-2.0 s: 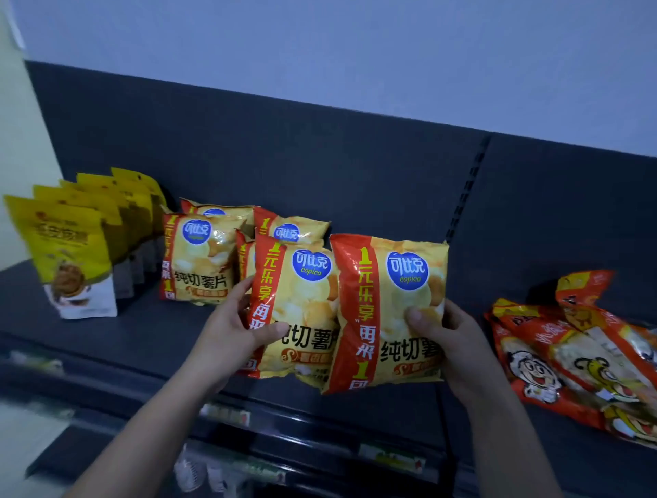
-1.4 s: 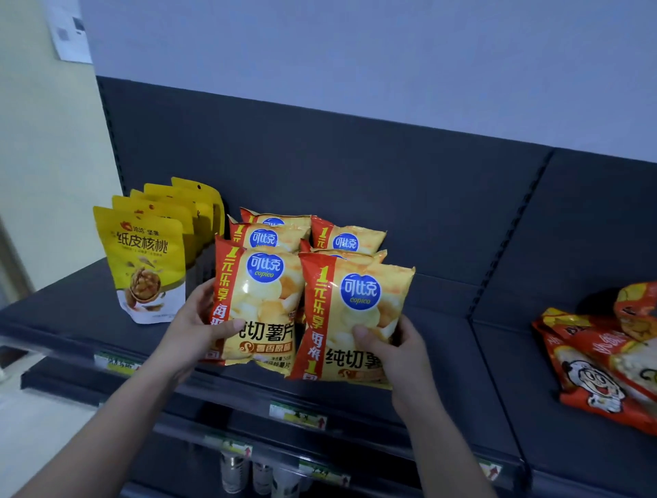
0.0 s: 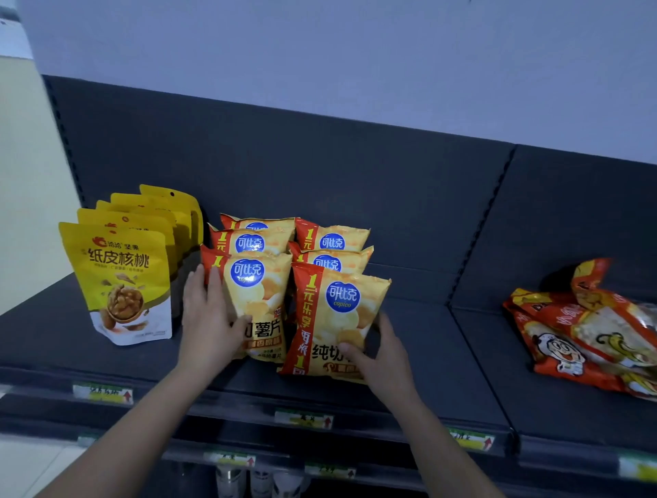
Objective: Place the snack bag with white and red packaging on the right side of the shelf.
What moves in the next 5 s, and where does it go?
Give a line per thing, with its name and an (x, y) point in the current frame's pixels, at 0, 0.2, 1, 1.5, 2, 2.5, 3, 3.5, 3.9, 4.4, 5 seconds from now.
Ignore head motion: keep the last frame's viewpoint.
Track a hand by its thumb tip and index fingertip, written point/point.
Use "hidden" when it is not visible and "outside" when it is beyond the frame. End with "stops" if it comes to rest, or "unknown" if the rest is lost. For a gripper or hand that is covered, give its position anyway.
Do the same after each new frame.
red mini bun bag with bee cartoon: (611, 334) (611, 334) (611, 334) (611, 334) (593, 339) (579, 337) (565, 299) (485, 282) (426, 270) (405, 265) (422, 226)
red mini bun bag with cow cartoon: (621, 303) (621, 303) (621, 303) (621, 303) (624, 314) (635, 324) (622, 292) (537, 284) (476, 279) (461, 289) (437, 283)
left hand: (246, 317)/(211, 269) (283, 287)/(255, 238) (559, 334)/(552, 288) (593, 341)/(589, 317) (586, 312)/(554, 306) (588, 325)/(579, 320) (572, 300)/(555, 278) (490, 285)/(490, 270) (428, 268)/(431, 260) (401, 265)/(403, 253) (417, 248)/(424, 261)
right hand: (338, 342)/(363, 308) (367, 335)/(403, 299) (634, 367)/(649, 342) outside (633, 318)/(632, 323) (640, 321)/(625, 327) (642, 295)/(607, 297) (546, 291)/(539, 282) (480, 286)/(479, 277) (468, 306)/(467, 292) (441, 295)/(445, 286)

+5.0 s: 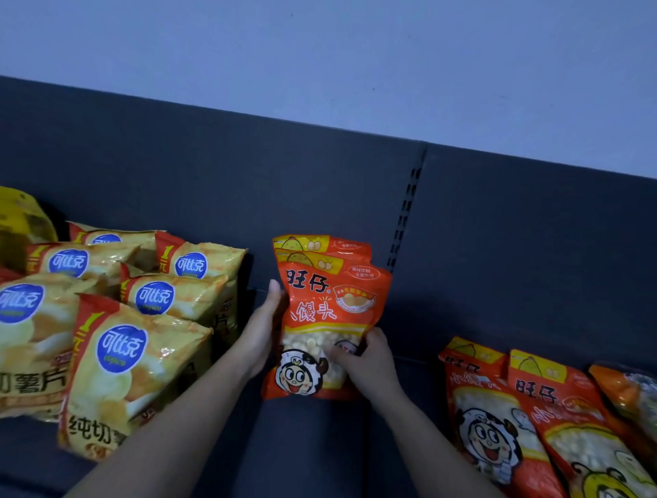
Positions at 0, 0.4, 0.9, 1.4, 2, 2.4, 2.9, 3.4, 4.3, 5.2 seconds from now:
red mini bun bag with bee cartoon: (313, 249) (321, 248) (357, 283) (333, 251) (328, 243) stops
red mini bun bag with cow cartoon: (323, 327) (324, 324) (303, 311) (322, 319) (329, 324) (328, 322) (331, 258) stops
red mini bun bag with cow cartoon: (488, 419) (488, 419) (488, 419) (488, 419) (488, 419) (488, 419) (488, 419) (498, 422) (478, 388) (285, 350)
red mini bun bag with bee cartoon: (577, 431) (577, 431) (577, 431) (577, 431) (577, 431) (577, 431) (577, 431) (606, 456) (599, 444) (374, 412)
left hand: (286, 279)/(311, 295) (319, 354)/(296, 303) (301, 337)/(292, 305) (317, 343)/(306, 313) (315, 381)/(302, 326) (309, 376)/(290, 321) (378, 347)/(375, 284) (504, 421)/(466, 389) (480, 413)/(475, 392) (284, 406)/(289, 376)
right hand: (323, 345)/(340, 331) (342, 354)/(342, 323) (332, 336)/(339, 319) (346, 345)/(342, 333) (332, 384)/(344, 329) (333, 375)/(350, 324) (416, 355)/(439, 317) (568, 437)/(588, 418) (570, 424)/(569, 408) (382, 411)/(390, 401)

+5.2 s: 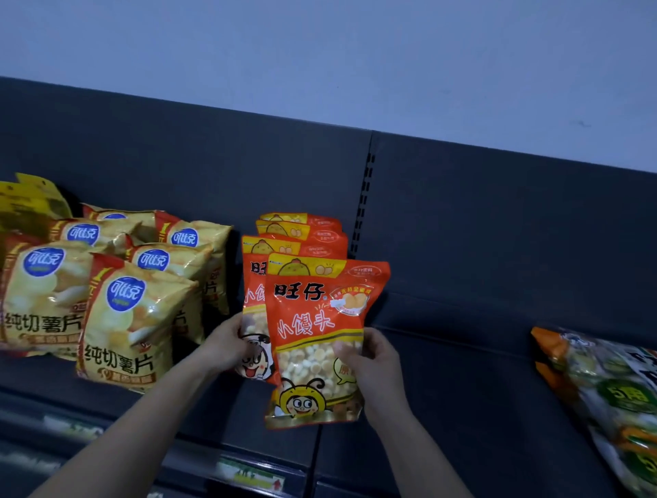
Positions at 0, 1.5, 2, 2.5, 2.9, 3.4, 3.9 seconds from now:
red mini bun bag with cow cartoon: (262, 306) (295, 250) stops
red mini bun bag with bee cartoon: (320, 339) (291, 329) (290, 325) (288, 322) (287, 308) stops
orange and white senbei cracker bag: (611, 390) (611, 390) (611, 390) (611, 390) (611, 390) (611, 390) (645, 395)
left hand: (260, 351)/(264, 327) (257, 378)/(249, 345) (256, 375)/(245, 342) (256, 377)/(219, 310) (261, 332)/(245, 280) (402, 342)/(419, 294) (548, 386)/(552, 353)
right hand: (333, 347)/(341, 339) (287, 391)/(294, 363) (292, 385)/(298, 359) (297, 386)/(308, 356) (326, 376)/(337, 343) (457, 362)/(468, 324) outside

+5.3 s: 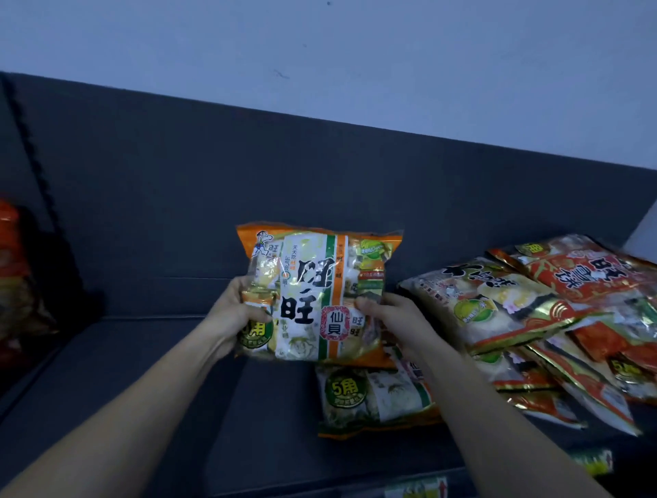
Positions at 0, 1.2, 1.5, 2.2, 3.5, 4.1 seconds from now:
orange and white senbei cracker bag: (313, 296) (184, 291) (187, 289) (201, 244) stops
orange and white senbei cracker bag: (378, 392) (378, 392) (378, 392) (373, 369) (145, 322) (141, 317)
left hand: (268, 327)/(264, 288) (137, 297)/(114, 277) (161, 278)/(130, 233) (347, 348)/(334, 356) (94, 326)/(78, 314) (110, 321)/(49, 267)
right hand: (354, 300)/(358, 303) (228, 294)/(226, 293) (253, 302)/(273, 282) (382, 349)/(399, 348) (218, 336)/(240, 278) (221, 333)/(244, 282)

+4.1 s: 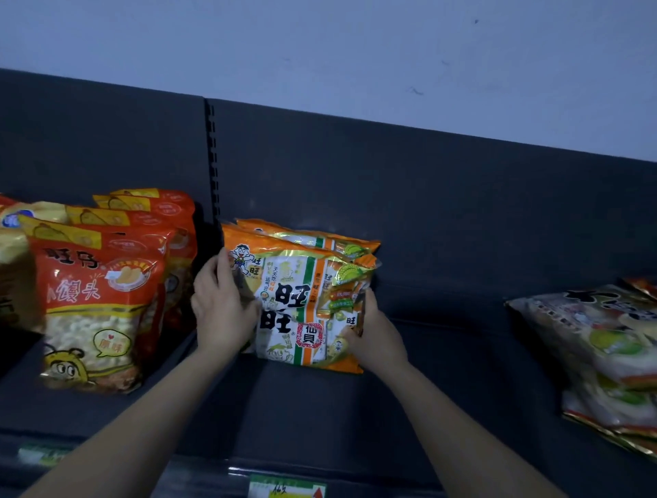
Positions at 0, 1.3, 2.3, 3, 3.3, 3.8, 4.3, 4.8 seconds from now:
orange and white senbei cracker bag: (296, 303) (381, 313) stops
white and red snow cracker bag: (595, 331) (632, 338) (541, 312) (516, 287) (611, 290) outside stops
left hand: (257, 303)/(221, 253) (599, 320)/(582, 330) (459, 329)/(448, 297) (430, 306)/(408, 273) (528, 293)/(524, 257) (650, 360)/(634, 360) (569, 328)/(579, 324) (648, 342)/(608, 336)
right hand: (342, 326)/(363, 283) outside (537, 334)/(536, 309) (501, 325)/(505, 286) (566, 304)/(562, 281) outside outside outside

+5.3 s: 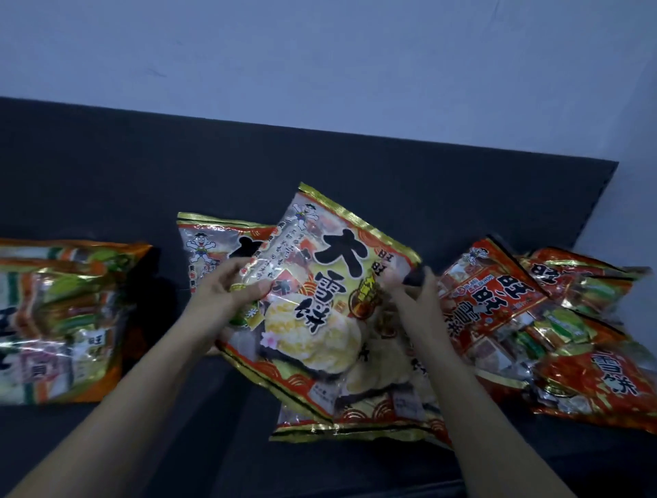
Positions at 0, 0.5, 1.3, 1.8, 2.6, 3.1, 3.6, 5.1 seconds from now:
white and red snow cracker bag: (316, 300) (232, 310) (230, 307) (232, 237) stops
white and red snow cracker bag: (364, 395) (364, 395) (364, 395) (336, 365) (364, 344) (222, 339) (202, 336) (224, 330)
white and red snow cracker bag: (426, 385) (426, 385) (426, 385) (426, 385) (426, 385) (426, 385) (426, 385) (424, 403)
left hand: (272, 286)/(263, 267) (189, 337)/(175, 302) (216, 332)/(151, 277) (320, 362)/(300, 359) (320, 340)/(303, 326) (184, 352)/(176, 327) (177, 354)/(165, 324) (376, 366)/(354, 351)
right hand: (387, 269)/(412, 261) (272, 307)/(290, 259) (276, 318)/(307, 279) (355, 334)/(400, 321) (399, 329)/(420, 291) (285, 342)/(303, 293) (269, 342)/(284, 296) (419, 370)/(430, 380)

